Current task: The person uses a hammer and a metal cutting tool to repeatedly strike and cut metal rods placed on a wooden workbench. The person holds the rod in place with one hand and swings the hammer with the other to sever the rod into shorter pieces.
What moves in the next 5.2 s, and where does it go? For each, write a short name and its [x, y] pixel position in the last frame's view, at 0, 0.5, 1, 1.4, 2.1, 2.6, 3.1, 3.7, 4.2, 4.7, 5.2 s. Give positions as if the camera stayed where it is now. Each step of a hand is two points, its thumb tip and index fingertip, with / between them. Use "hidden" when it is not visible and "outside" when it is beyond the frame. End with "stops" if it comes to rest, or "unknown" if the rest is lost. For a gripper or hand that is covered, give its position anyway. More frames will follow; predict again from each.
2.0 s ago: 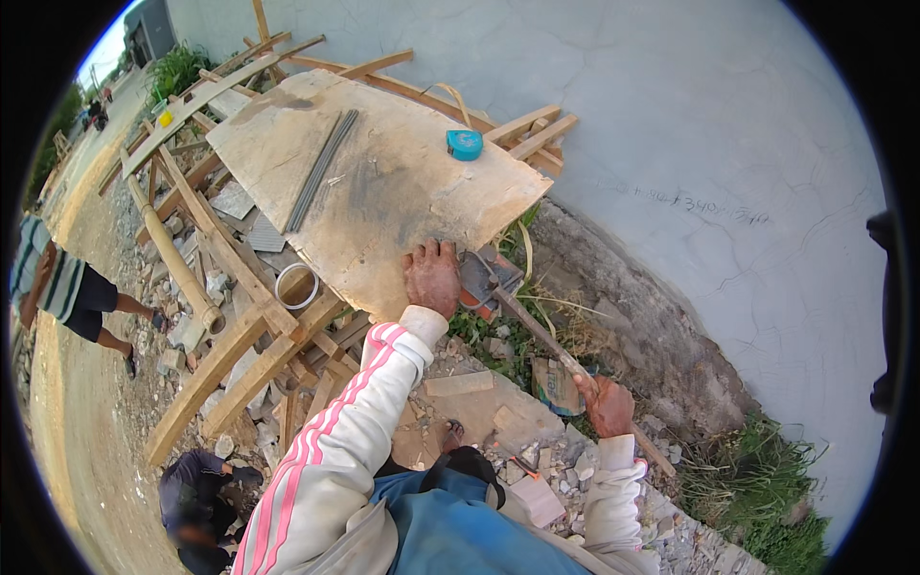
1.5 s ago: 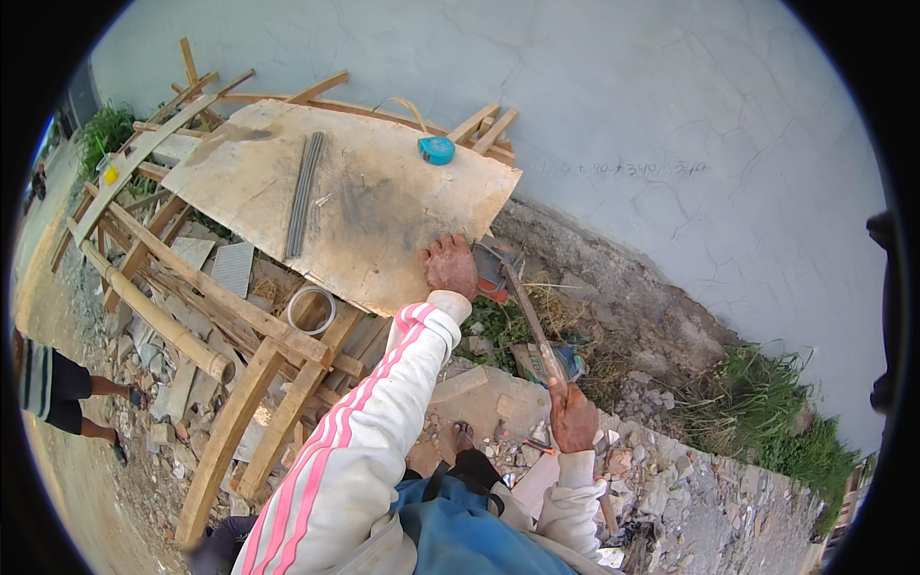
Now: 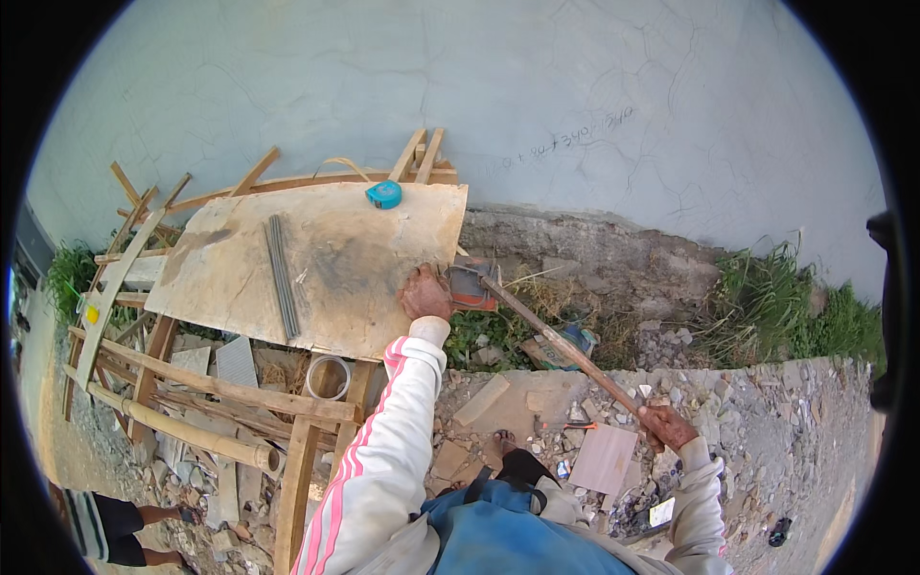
long metal bending lever: [571, 352] [555, 375] [550, 379] [546, 367] [530, 313] [525, 282] [541, 280] [527, 281] [544, 294] [561, 278] [561, 281]
left hand: [440, 278]/[428, 273] [482, 301]/[477, 294] [480, 298]/[477, 295] [451, 285]/[441, 277] [426, 285]/[429, 285] [449, 262]/[450, 262] [459, 314]/[450, 310] [437, 301]/[431, 295] [443, 299]/[438, 288] [443, 296]/[438, 288] [459, 298]/[445, 290]
right hand: [635, 408]/[643, 431] [606, 454]/[616, 474] [595, 462]/[608, 481] [575, 445]/[594, 448] [559, 361]/[567, 364] [561, 332]/[566, 336] [571, 328]/[575, 336] [572, 327]/[576, 335] [578, 326]/[582, 333] [589, 296]/[595, 301] [581, 285]/[593, 280]

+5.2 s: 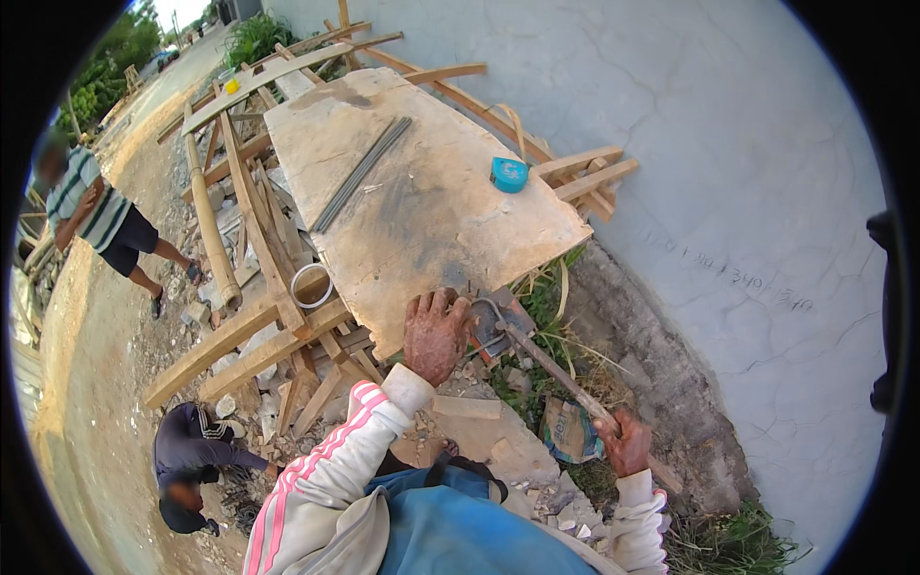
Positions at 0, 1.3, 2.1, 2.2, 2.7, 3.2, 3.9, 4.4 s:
long metal bending lever: [585, 400] [561, 447] [568, 390] [575, 394] [600, 399] [612, 375] stops
left hand: [472, 325]/[468, 307] [478, 360]/[481, 352] [466, 358]/[471, 346] stops
right hand: [594, 422]/[612, 428] [543, 488]/[553, 493] [573, 422]/[583, 428] [580, 423]/[590, 430] [603, 414]/[619, 425] [617, 387]/[643, 391] [617, 382]/[644, 380] [616, 383]/[645, 382]

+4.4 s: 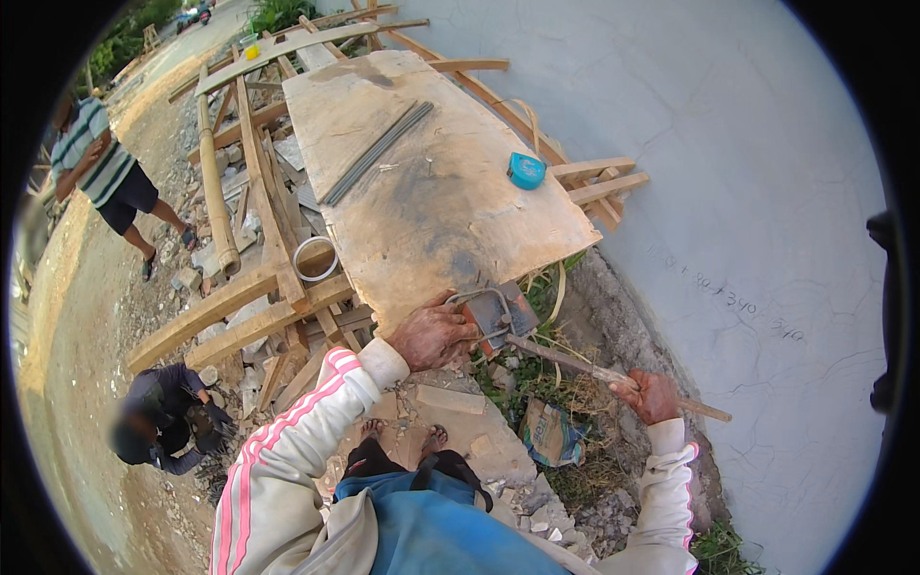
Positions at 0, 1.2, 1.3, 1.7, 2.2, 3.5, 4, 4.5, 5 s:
long metal bending lever: [611, 377] [519, 423] [524, 422] [522, 424] [514, 455] [450, 452] [508, 438] [529, 443] [549, 444]
steel rod bent into a loop: [490, 295] [502, 294] [503, 293] [503, 292] [510, 293] [517, 299] [506, 303] [500, 301] [439, 393]
left hand: [466, 346]/[475, 336] [483, 338]/[488, 330] [484, 340]/[488, 331] [483, 338]/[488, 332] [487, 337]/[497, 331] [495, 338]/[499, 335] [487, 340]/[490, 335] [469, 295]/[470, 286] [420, 396]/[419, 385]
right hand: [610, 388]/[637, 390] [507, 454]/[519, 473] [517, 458]/[530, 474] [513, 462]/[525, 478] [492, 559]/outside [393, 532]/[388, 548] [447, 550]/[434, 564] [476, 449]/[481, 458] [530, 429]/[525, 442]

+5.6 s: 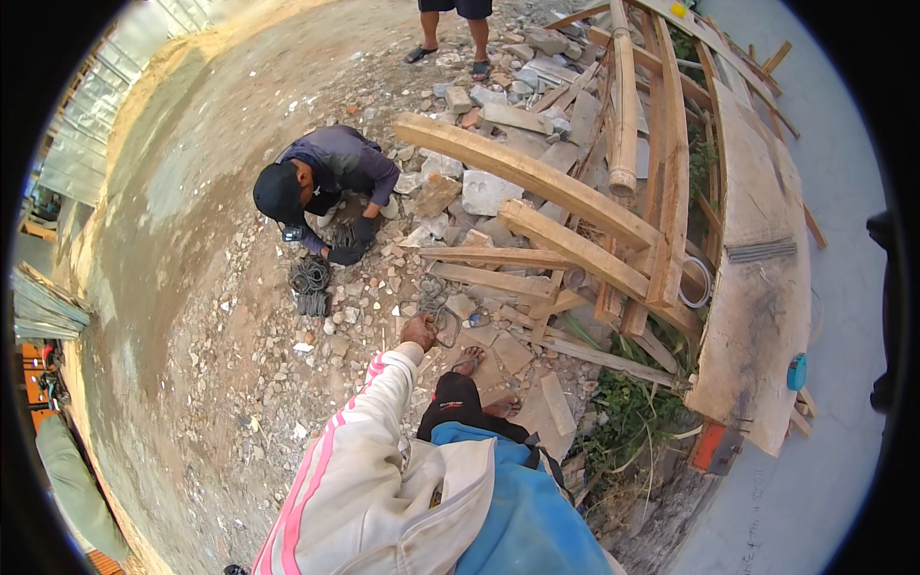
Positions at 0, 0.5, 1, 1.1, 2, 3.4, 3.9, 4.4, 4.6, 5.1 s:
long metal bending lever: hidden hidden hidden hidden [548, 539] [648, 545] [621, 546] [619, 549] [623, 547] [657, 511]
short steel rod: hidden hidden hidden hidden [749, 271] [690, 478] [675, 489] [679, 491] [680, 488] [711, 466]
left hand: [440, 327]/[429, 319] [511, 359]/[504, 357] [752, 285]/[748, 274] [751, 254]/[748, 247] [755, 271]/[749, 275] [671, 510]/[653, 513] [655, 521]/[640, 523] [658, 520]/[647, 525] [659, 517]/[647, 523] [683, 497]/[676, 495]
right hand: [587, 500]/[576, 510] [567, 501]/[557, 506] [551, 500]/[543, 504] [547, 501]/[539, 505] [525, 516]/[520, 519] [625, 550]/[620, 548] [600, 556]/[602, 556] [600, 557]/[597, 558] [596, 554]/[596, 555] [633, 533]/[635, 534]

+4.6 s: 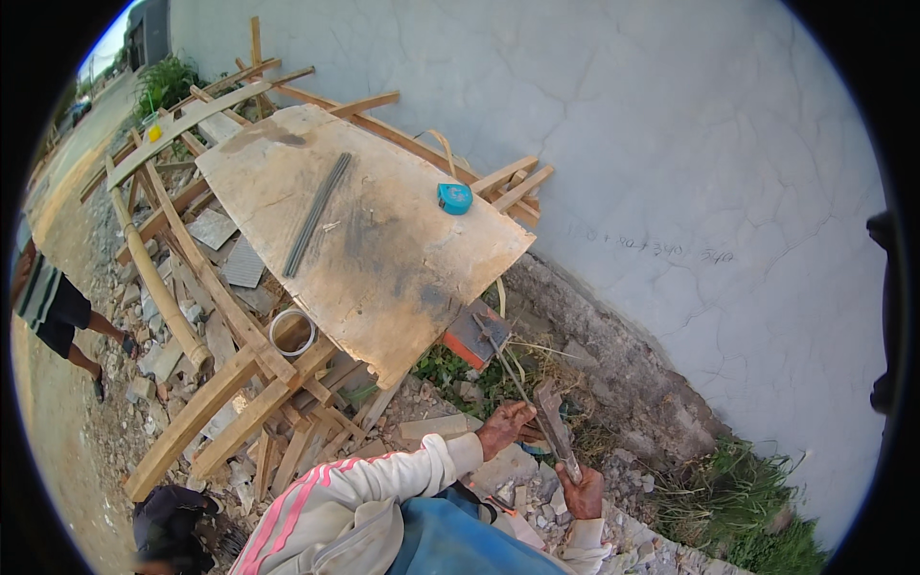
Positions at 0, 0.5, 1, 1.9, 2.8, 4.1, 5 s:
long metal bending lever: [562, 436] [536, 395] [535, 354] [540, 359] [563, 374] [572, 356] [571, 355]
short steel rod: [512, 375] [492, 345] [480, 321] [482, 319] [482, 332] [488, 338] [492, 338]
left hand: [534, 405]/[540, 412] [510, 388]/[511, 389] [442, 301]/[442, 287] [454, 296]/[455, 290] [453, 294]/[450, 284] [441, 312]/[435, 304] [541, 395]/[545, 411]
right hand: [557, 468]/[562, 463] [547, 427]/[553, 421] [534, 388]/[542, 398] [534, 389]/[543, 401] [581, 386]/[594, 395] [566, 363]/[579, 361] [566, 358]/[585, 359]

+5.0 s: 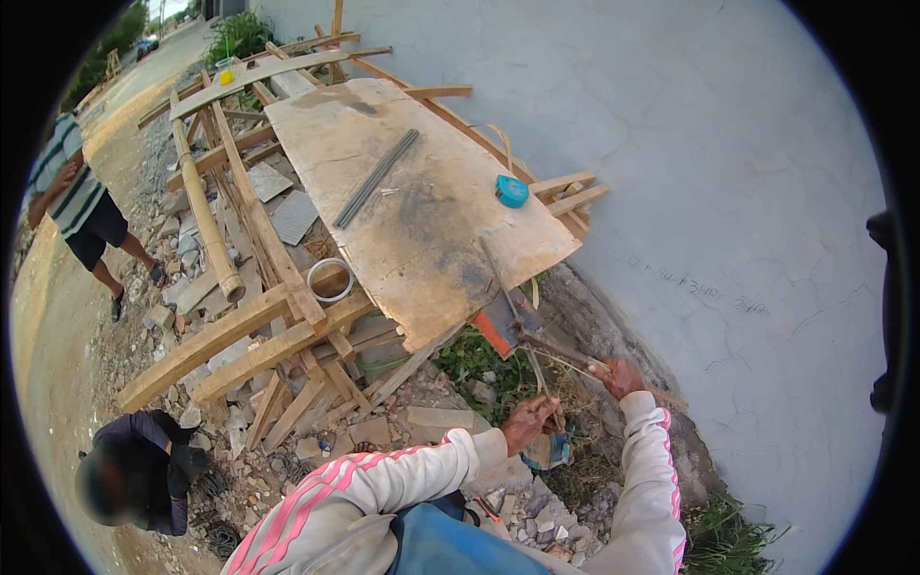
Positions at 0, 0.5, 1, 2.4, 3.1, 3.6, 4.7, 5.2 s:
long metal bending lever: [594, 367] [569, 416] [572, 429] [524, 441] [510, 449] [499, 442] [488, 444] [544, 433]
left hand: [557, 396]/[558, 414] [502, 395]/[491, 412] [501, 401]/[494, 417] [453, 387]/[439, 379] [448, 368]/[440, 361] [448, 353]/[446, 346] [440, 356]/[442, 345] [474, 354]/[471, 346]
right hand: [588, 368]/[606, 374] [562, 425]/[575, 443] [593, 502]/[597, 519] [516, 532]/[520, 552] [482, 537]/[483, 559] [464, 531]/[467, 554] [434, 543]/[440, 558] [462, 535]/[457, 550]

